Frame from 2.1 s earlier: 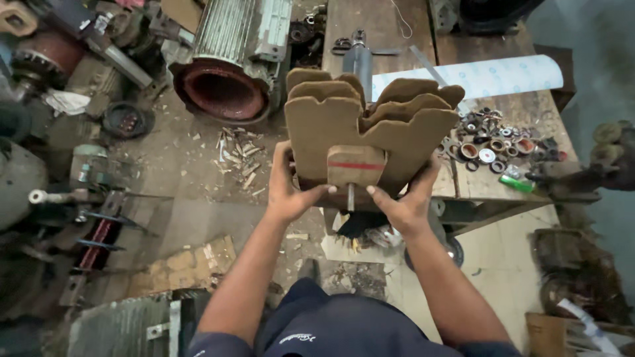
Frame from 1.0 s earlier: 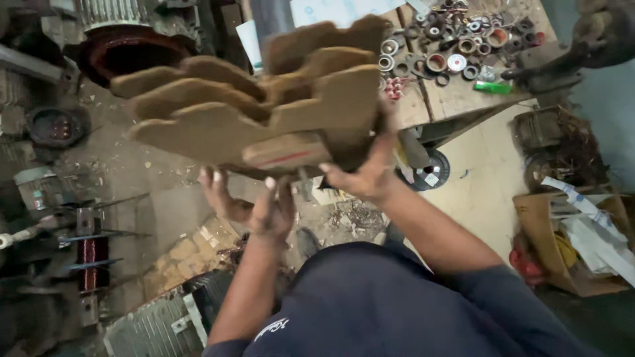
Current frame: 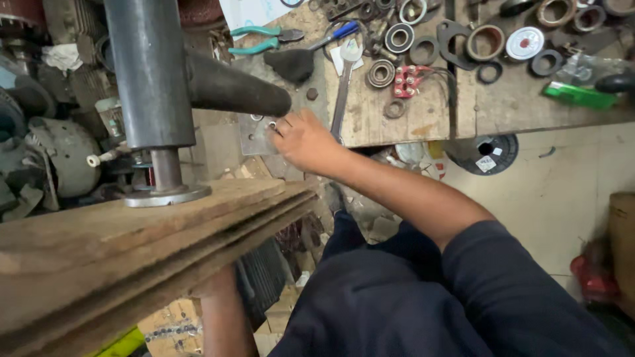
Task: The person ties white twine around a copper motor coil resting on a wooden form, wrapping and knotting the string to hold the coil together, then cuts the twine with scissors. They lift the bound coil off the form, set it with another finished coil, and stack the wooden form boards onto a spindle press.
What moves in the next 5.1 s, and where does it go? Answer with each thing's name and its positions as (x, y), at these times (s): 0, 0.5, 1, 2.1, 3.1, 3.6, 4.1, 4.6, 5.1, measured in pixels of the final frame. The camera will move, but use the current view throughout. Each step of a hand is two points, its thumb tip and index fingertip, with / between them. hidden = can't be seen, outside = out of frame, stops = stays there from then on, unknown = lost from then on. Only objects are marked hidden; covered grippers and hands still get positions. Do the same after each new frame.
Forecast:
small steel nut: (272, 125) (272, 125) hidden hidden (308, 132) (241, 313) (221, 271) (220, 260) (222, 258)
left hand: (234, 225)/(173, 235) (242, 215)/(176, 222) (245, 202)/(173, 237) (224, 215)/(174, 189) (245, 216)/(201, 204) (257, 217)/(225, 229) (255, 206)/(211, 223) (267, 202)/(223, 201) (259, 209)/(216, 206)
right hand: (285, 144)/(272, 129) (287, 158)/(286, 153) (344, 257)/(338, 245) (346, 140)/(346, 129) (314, 140)/(308, 126) (269, 298)/(252, 314) (243, 261)/(222, 266) (249, 264)/(219, 258) (245, 260)/(224, 257)

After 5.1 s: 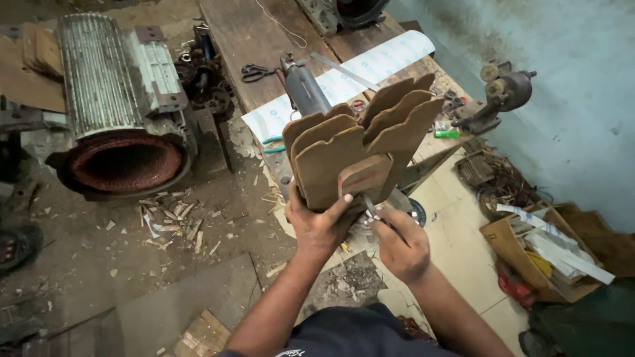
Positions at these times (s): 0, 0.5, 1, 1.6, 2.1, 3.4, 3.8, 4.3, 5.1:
small steel nut: (375, 217) (372, 215) (375, 214) (373, 217) (376, 216) (379, 215) (377, 213) (374, 205) (371, 195)
right hand: (382, 224)/(374, 219) (368, 221)/(375, 215) (367, 220)/(371, 217) (369, 221)/(373, 218) (369, 219)/(381, 214) (380, 238)/(392, 222) (380, 240)/(399, 213) (378, 237)/(396, 210) (367, 193)/(381, 183)

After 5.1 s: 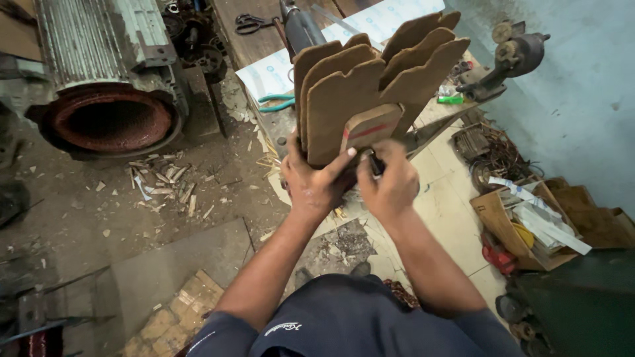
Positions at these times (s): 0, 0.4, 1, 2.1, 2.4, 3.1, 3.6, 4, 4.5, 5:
small steel nut: (369, 154) (371, 152) (373, 151) (369, 169) hidden hidden hidden hidden hidden hidden
left hand: (356, 172)/(350, 151) (357, 170)/(354, 150) (359, 167)/(359, 149) (322, 196)/(283, 144) (310, 45)/(342, 35) (452, 65)/(456, 126) (455, 64)/(461, 131) outside (284, 30)/(306, 36) (281, 28)/(305, 40)
right hand: (365, 151)/(380, 142) (370, 155)/(384, 146) (369, 160)/(385, 146) (364, 179)/(380, 175) (365, 185)/(377, 173) (383, 195)/(368, 182) (344, 187)/(364, 170) (376, 163)/(388, 151) (359, 136)/(377, 130) (388, 142)/(396, 142)

